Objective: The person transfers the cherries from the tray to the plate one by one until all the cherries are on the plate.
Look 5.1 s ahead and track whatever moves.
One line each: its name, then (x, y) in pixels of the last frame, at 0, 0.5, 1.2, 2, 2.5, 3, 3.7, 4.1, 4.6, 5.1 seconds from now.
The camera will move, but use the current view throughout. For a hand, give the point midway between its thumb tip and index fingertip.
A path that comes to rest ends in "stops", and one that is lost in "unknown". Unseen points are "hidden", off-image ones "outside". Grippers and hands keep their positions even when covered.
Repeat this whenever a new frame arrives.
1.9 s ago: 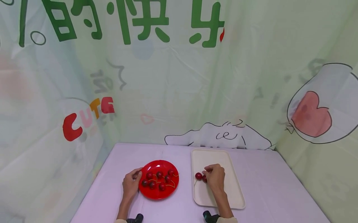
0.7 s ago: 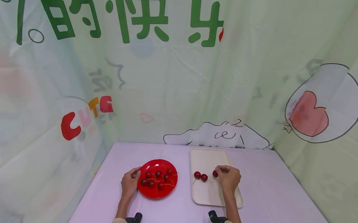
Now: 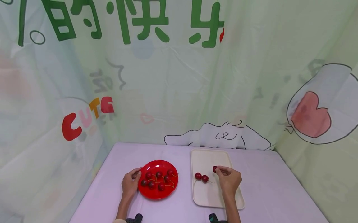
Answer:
dark red cherry: (215, 169) (213, 166) (206, 165) (195, 165) (187, 167) (180, 168) (174, 167) (171, 167) (168, 166) (166, 167)
right hand: (226, 167) (225, 168) (220, 169) (210, 169) (202, 169) (196, 169) (190, 167) (186, 167) (182, 166) (180, 166)

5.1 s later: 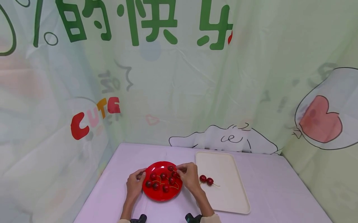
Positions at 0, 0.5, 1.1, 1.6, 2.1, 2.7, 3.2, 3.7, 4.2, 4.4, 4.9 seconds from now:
right hand: (185, 168) (182, 169) (180, 170) (179, 171) (178, 172) (180, 171) (190, 169) (205, 172) (225, 174) (227, 177) (226, 183)

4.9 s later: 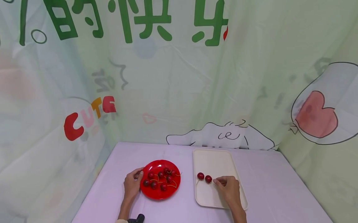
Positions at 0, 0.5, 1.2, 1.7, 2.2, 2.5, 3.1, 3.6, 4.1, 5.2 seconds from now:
dark red cherry: (208, 179) (210, 178) (210, 180) (211, 177) (210, 175) (207, 174) (204, 170) (196, 167) (192, 164) (180, 163)
right hand: (223, 180) (223, 183) (224, 185) (224, 179) (222, 176) (220, 176) (217, 172) (210, 169) (206, 167) (193, 165)

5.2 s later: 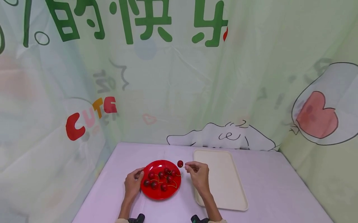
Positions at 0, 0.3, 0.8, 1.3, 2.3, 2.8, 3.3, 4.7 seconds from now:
dark red cherry: (180, 164) (176, 163) (171, 163) (167, 165) (163, 166) (161, 167) (161, 168) (158, 170)
right hand: (194, 165) (190, 164) (184, 164) (180, 164) (175, 164) (172, 165) (170, 165) (176, 164)

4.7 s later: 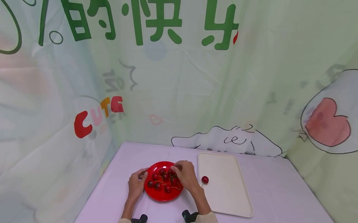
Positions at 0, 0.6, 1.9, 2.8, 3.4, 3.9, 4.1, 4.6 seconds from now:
right hand: (180, 166) (197, 166) (214, 181) (209, 190) (214, 184) (219, 181) (220, 180) (223, 177)

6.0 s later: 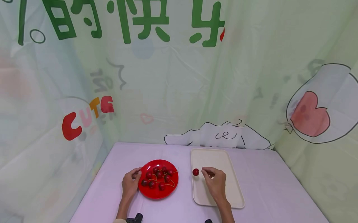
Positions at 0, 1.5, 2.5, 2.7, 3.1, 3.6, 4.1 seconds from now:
dark red cherry: (196, 172) (182, 169) (175, 168) (172, 167) (170, 165) (167, 164) (158, 165)
right hand: (211, 169) (197, 165) (192, 163) (190, 163) (187, 161) (184, 160) (174, 161)

